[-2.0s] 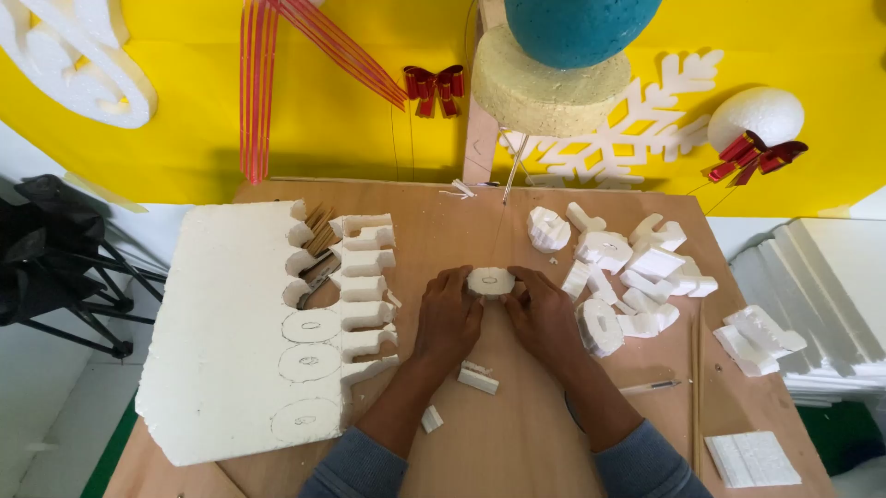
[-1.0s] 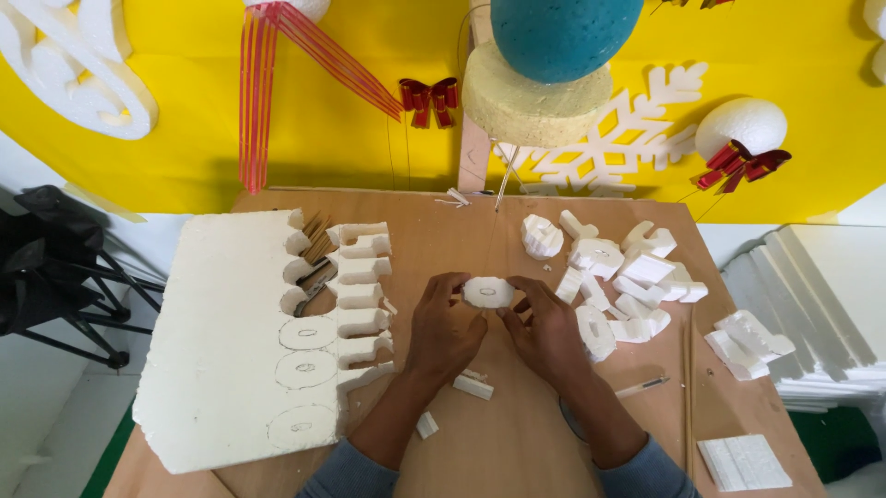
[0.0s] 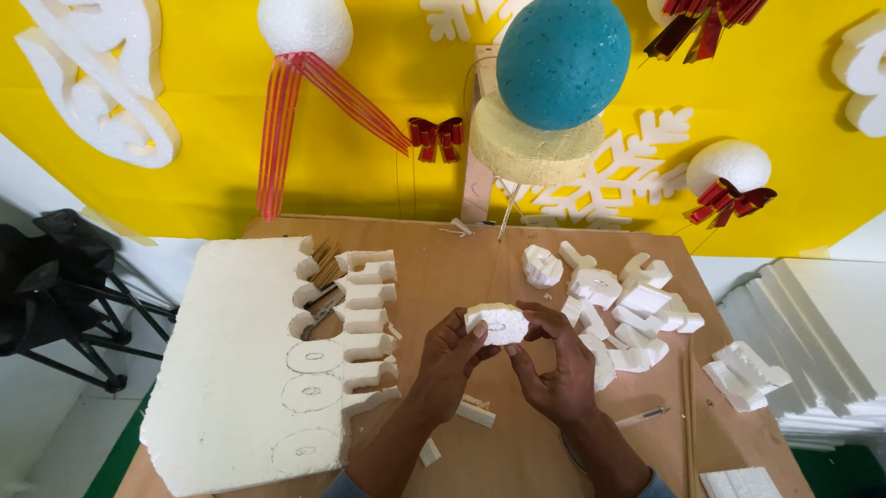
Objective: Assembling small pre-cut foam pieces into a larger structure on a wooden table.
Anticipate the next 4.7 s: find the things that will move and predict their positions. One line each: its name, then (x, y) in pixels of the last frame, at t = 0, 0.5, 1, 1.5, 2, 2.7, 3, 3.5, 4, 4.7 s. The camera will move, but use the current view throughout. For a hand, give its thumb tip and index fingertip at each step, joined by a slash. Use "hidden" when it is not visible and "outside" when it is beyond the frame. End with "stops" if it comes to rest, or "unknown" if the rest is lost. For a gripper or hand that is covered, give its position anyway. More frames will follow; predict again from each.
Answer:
oval white foam piece with center hole: (496, 324) (494, 326) (492, 327) (491, 327) (485, 320) (489, 326) (489, 322) (470, 308) (478, 311) (494, 323)
left hand: (485, 325)/(490, 323) (485, 327)/(495, 318) (481, 330)/(494, 319) (473, 332)/(498, 318) (481, 324)/(482, 320) (498, 337)/(490, 330) (492, 331)/(487, 325) (447, 309)/(461, 310) (458, 312)/(466, 312) (476, 327)/(499, 316)
right hand: (511, 343)/(528, 319) (510, 342)/(524, 318) (508, 346)/(521, 320) (507, 347)/(522, 320) (512, 336)/(517, 316) (511, 334)/(512, 330) (517, 333)/(517, 329) (492, 365)/(493, 370) (508, 351)/(510, 360) (502, 348)/(518, 325)

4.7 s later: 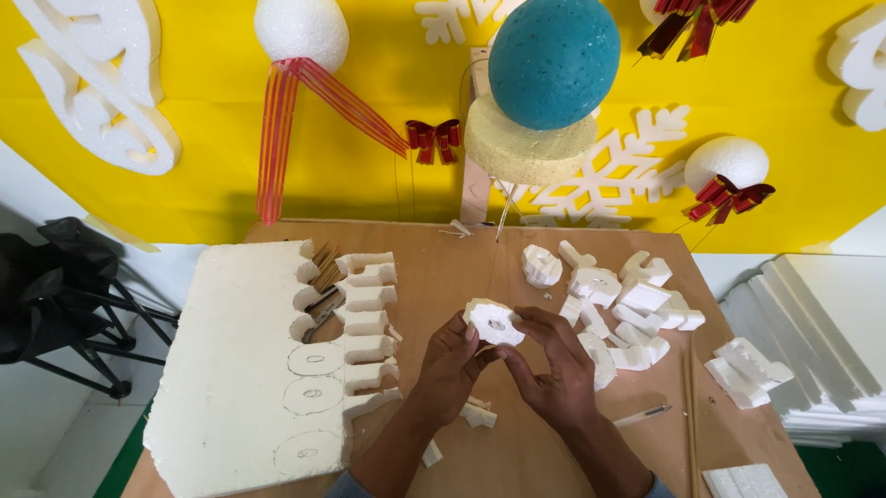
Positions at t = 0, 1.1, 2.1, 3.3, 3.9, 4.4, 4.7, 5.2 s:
left hand: (475, 326)/(497, 315) (479, 339)/(492, 319) (489, 337)/(483, 326) (475, 325)/(481, 320) (490, 340)/(490, 322) stops

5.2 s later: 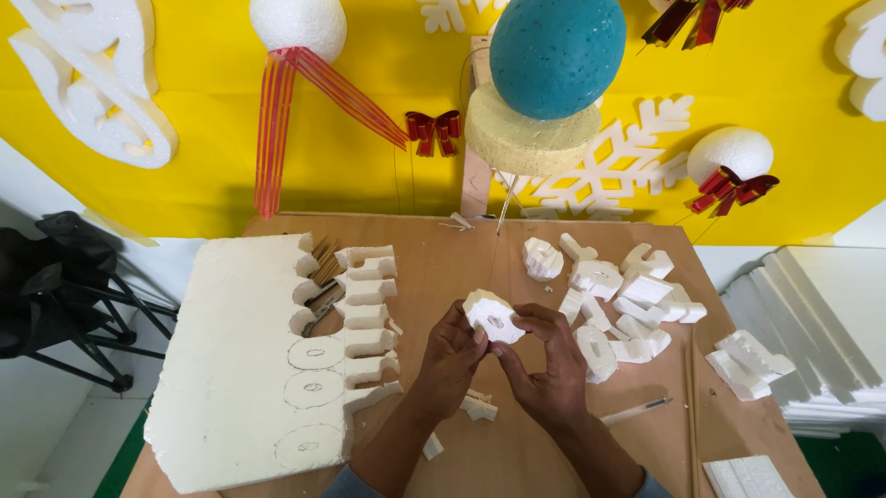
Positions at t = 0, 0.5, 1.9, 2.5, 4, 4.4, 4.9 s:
left hand: (486, 330)/(488, 317) (484, 330)/(489, 316) (484, 322)/(481, 303) (486, 322)/(473, 293) stops
right hand: (496, 342)/(517, 321) (495, 343)/(515, 321) (500, 337)/(522, 316) (505, 331)/(514, 312) (504, 335)/(512, 315) (512, 333)/(511, 323) (511, 330)/(530, 301)

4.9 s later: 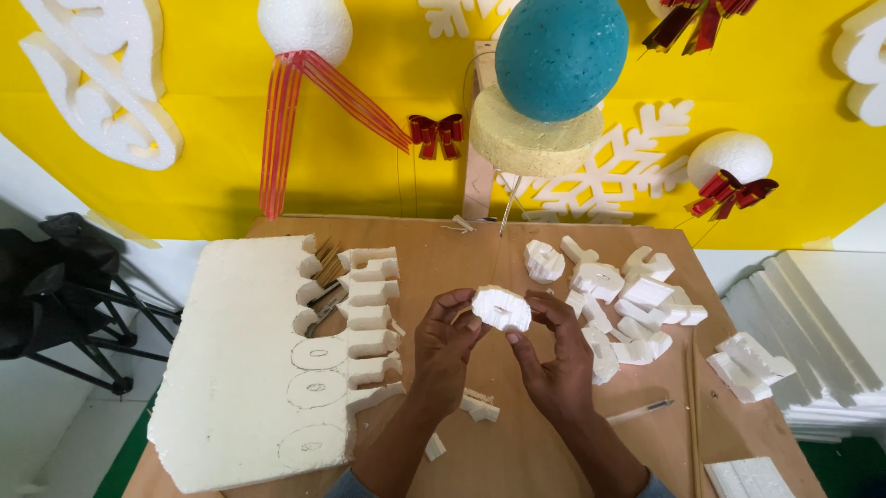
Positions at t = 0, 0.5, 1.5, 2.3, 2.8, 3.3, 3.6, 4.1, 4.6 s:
oval white foam piece with center hole: (501, 308) (495, 312) (500, 312) (493, 314) (492, 317) (489, 316) (486, 316) stops
right hand: (513, 331)/(532, 302) (506, 334)/(520, 308) (530, 319)/(516, 312) (512, 329)/(503, 318) (510, 329)/(499, 319) (506, 332)/(498, 318) (503, 335)/(499, 319) (505, 334)/(497, 317) (499, 339)/(498, 317)

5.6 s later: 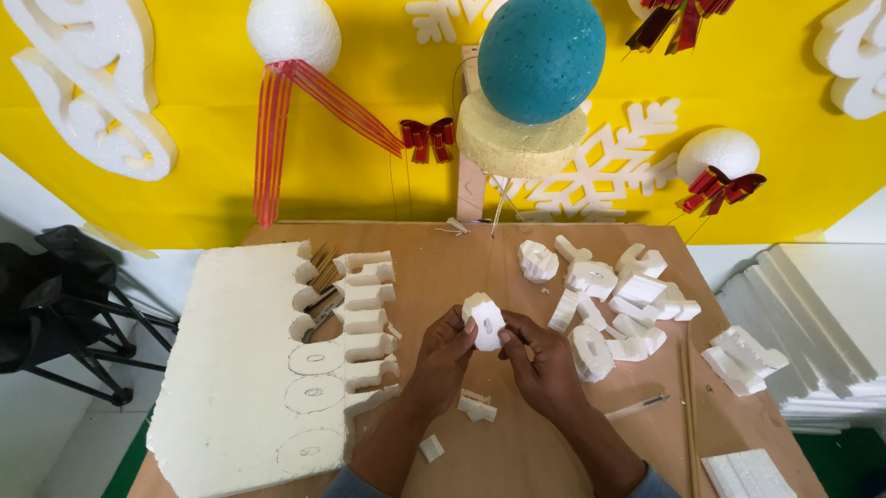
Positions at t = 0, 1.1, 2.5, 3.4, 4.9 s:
left hand: (476, 322)/(485, 322) (481, 327)/(487, 319) (499, 337)/(497, 327) (479, 323)/(483, 322) (476, 320)/(476, 307)
right hand: (504, 334)/(489, 316) (504, 335)/(499, 332) (506, 338)/(519, 347) (505, 333)/(506, 317) (503, 335)/(504, 320)

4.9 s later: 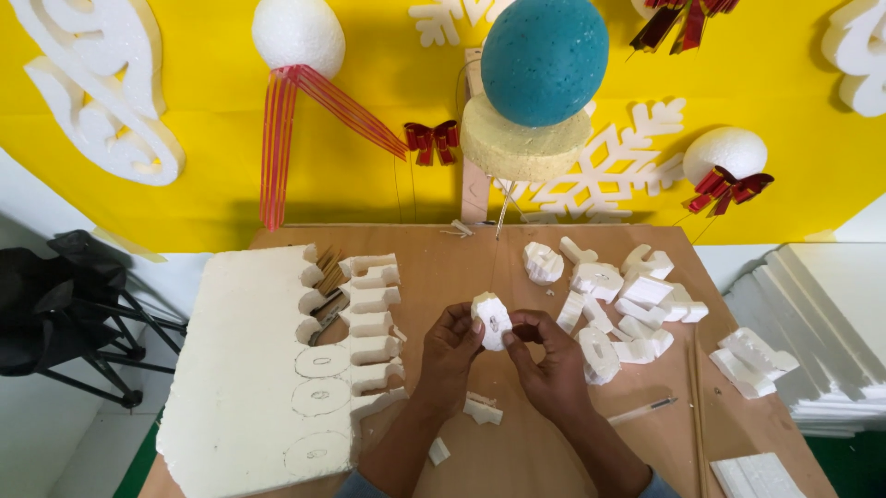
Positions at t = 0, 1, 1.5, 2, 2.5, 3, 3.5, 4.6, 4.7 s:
oval white foam piece with center hole: (490, 321) (490, 323) (489, 325) (489, 326) (490, 322) (493, 320) (499, 322) (465, 302) (466, 303)
left hand: (481, 322)/(481, 309) (476, 319)/(491, 322) (478, 321)/(497, 318) (478, 322)/(491, 329) (486, 326)/(495, 322) (501, 336)/(497, 327) (511, 343)/(503, 330) (451, 306)/(465, 304) (450, 305)/(467, 299)
right hand: (508, 337)/(509, 322) (509, 334)/(510, 322) (507, 337)/(508, 325) (508, 336)/(506, 327) (513, 331)/(510, 323) (515, 332)/(510, 329) (520, 332)/(520, 335) (503, 382)/(500, 388) (506, 376)/(489, 377)

